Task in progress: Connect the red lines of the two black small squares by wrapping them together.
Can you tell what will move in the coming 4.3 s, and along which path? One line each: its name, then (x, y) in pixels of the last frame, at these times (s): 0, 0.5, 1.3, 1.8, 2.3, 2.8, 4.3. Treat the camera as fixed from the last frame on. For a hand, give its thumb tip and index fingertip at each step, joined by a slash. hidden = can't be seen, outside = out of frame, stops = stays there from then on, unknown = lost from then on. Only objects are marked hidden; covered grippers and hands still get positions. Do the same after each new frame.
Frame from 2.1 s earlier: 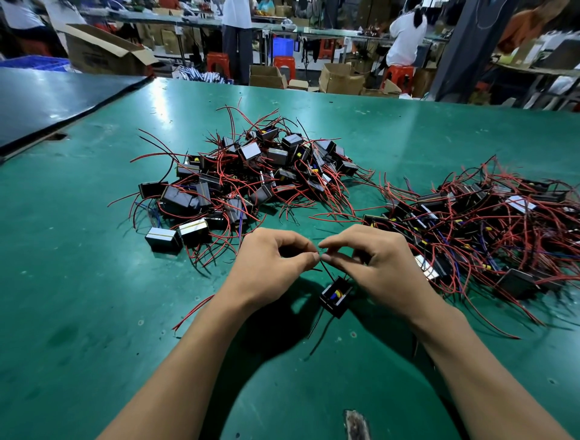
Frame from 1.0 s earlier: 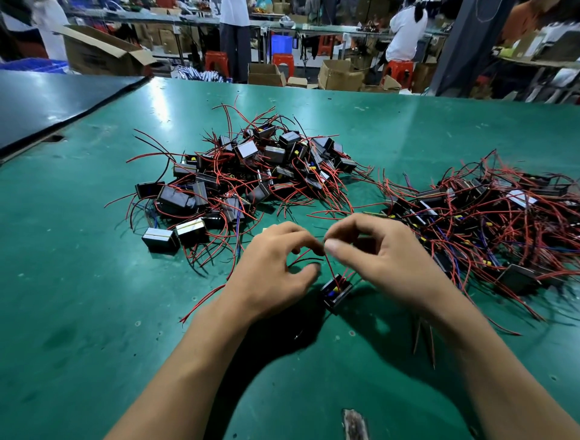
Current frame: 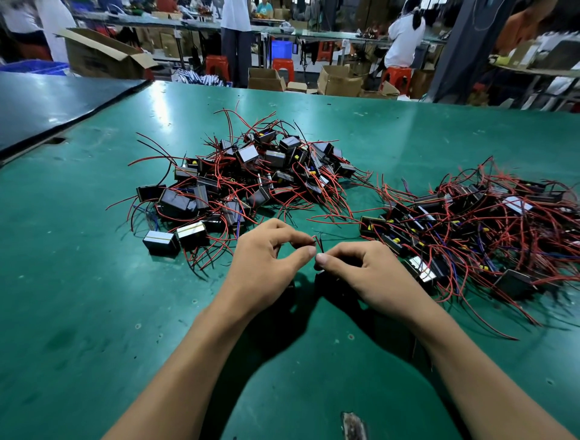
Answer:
left hand: (313, 248)/(314, 242) (312, 245)/(316, 239) (319, 250)/(318, 245) (322, 251)/(320, 248) (326, 252)/(321, 247) (319, 251)/(318, 241) (321, 245)/(319, 241)
right hand: (318, 257)/(317, 270) (315, 259)/(318, 273) (322, 241)/(328, 254) (324, 238)/(330, 255) (326, 243)/(328, 262) (327, 254)/(323, 243) (322, 240)/(323, 254)

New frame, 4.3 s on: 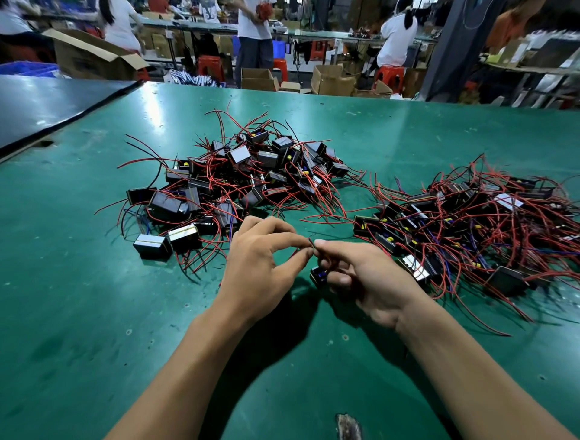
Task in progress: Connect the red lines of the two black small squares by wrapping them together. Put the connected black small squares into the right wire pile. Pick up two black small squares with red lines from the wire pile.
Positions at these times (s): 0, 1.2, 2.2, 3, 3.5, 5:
small black box module with red wires: (320, 276) (321, 274) (347, 212) (357, 210) stops
small black box module with red wires: (252, 198) (252, 198) (252, 198) (250, 199) (250, 244) (279, 270)
left hand: (312, 246)/(310, 242) (313, 249)/(315, 250) (296, 247)/(284, 205) (246, 236)/(252, 228) (252, 222)/(261, 229) (286, 241)/(283, 247)
right hand: (313, 241)/(314, 254) (320, 251)/(337, 258) (400, 204)/(398, 210) (252, 205)/(253, 187) (248, 211)/(249, 209) (333, 260)/(328, 262)

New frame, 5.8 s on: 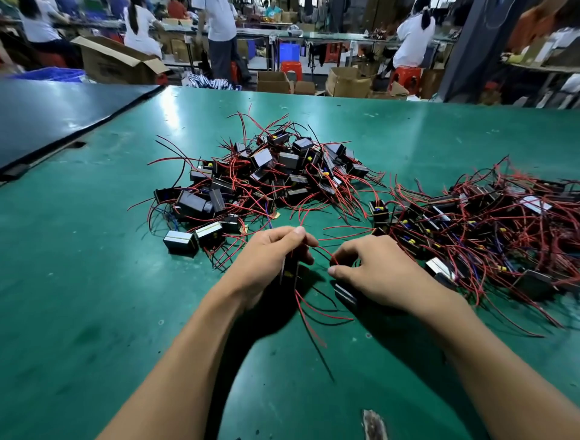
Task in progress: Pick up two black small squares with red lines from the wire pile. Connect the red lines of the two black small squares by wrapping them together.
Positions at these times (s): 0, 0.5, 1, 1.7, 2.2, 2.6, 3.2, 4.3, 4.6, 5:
small black box module with red wires: (289, 271) (295, 262) (297, 274) (300, 291) hidden hidden hidden hidden hidden hidden
small black box module with red wires: (347, 293) (369, 290) (369, 296) (357, 299) (352, 298) (355, 296) (369, 308) (359, 315) (365, 321) (366, 327)
left hand: (306, 233)/(316, 248) (308, 268)/(325, 264) (314, 249)/(332, 246) (320, 236)/(334, 231) (334, 234)/(330, 235) (333, 236)/(331, 241) (337, 251)/(340, 248) (335, 252)/(337, 252) (336, 257)/(334, 259) (334, 258)/(335, 247)
right hand: (326, 268)/(330, 266) (347, 263)/(352, 262) (350, 254)/(347, 249) (339, 247)/(337, 247) (337, 244)/(334, 246) (350, 238)/(357, 223) (335, 244)/(344, 253) (340, 252)/(345, 262) (339, 259)/(338, 254) (344, 246)/(350, 269)

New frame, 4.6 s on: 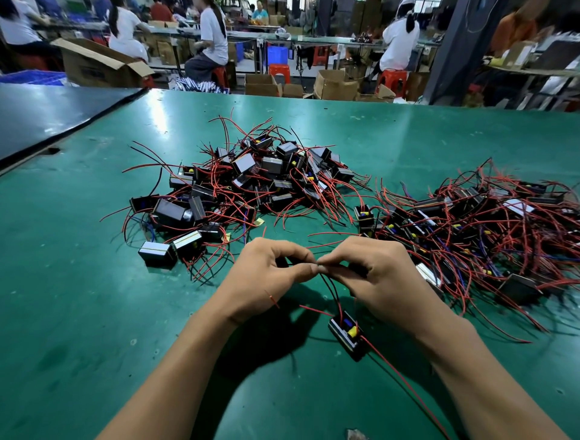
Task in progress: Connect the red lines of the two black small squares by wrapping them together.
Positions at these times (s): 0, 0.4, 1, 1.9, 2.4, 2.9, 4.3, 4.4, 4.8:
small black box module with red wires: hidden hidden (275, 289) (278, 313) (274, 315) (273, 319) (264, 321) (261, 325) (266, 318)
small black box module with red wires: (348, 333) (349, 339) (343, 334) (333, 331) (332, 336) (327, 342) (283, 335) (277, 340) (285, 333)
left hand: (318, 267)/(316, 268) (316, 268)/(317, 256) (295, 248)/(303, 241) (319, 255)/(327, 258) (321, 259)/(319, 270) (323, 262)/(328, 270) (316, 270)/(315, 277) (316, 273)/(315, 281) (312, 260)/(314, 272)
right hand: (321, 269)/(320, 263) (326, 254)/(332, 279) (325, 277)/(322, 273) (323, 265)/(321, 269) (320, 259)/(316, 252) (322, 254)/(335, 269) (318, 271)/(323, 281) (318, 274)/(324, 287) (320, 267)/(320, 255)

